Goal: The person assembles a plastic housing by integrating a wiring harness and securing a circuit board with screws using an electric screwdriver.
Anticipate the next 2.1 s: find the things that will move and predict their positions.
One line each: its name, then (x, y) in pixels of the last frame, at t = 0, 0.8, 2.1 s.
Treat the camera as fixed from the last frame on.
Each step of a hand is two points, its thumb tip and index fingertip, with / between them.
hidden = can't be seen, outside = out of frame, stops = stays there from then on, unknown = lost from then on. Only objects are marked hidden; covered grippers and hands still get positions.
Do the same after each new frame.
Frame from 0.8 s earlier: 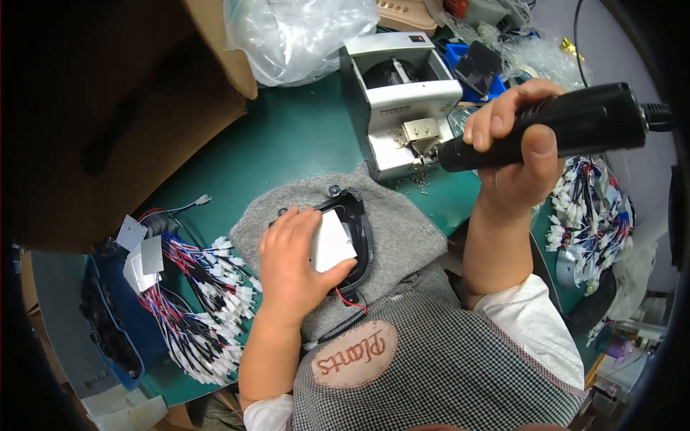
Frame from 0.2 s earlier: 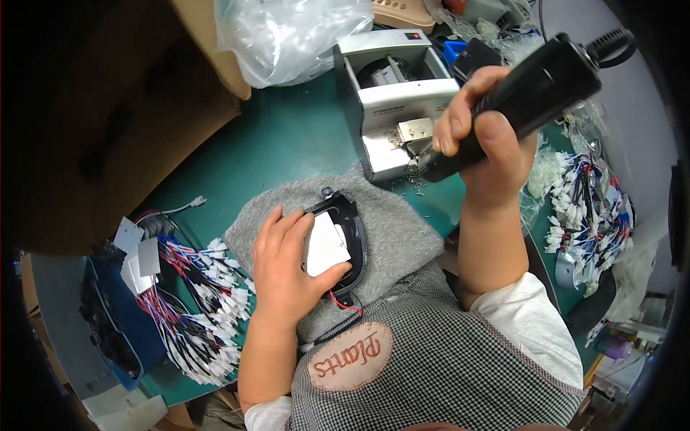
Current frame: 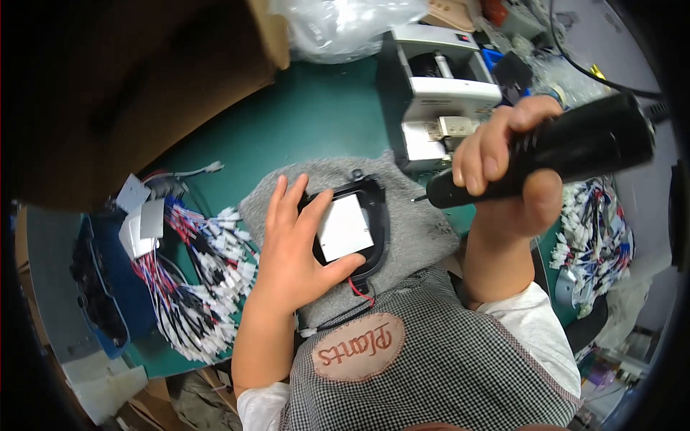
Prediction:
black electric screwdriver: (544, 153) (346, 222) (425, 158)
black plastic housing with white circuit board and wires: (345, 227) (343, 228) (153, 350)
left hand: (347, 256)/(323, 196) (343, 258)/(319, 201) (182, 377)/(157, 362)
right hand: (553, 188)/(518, 110) (340, 294)/(319, 184) (503, 145)/(420, 77)

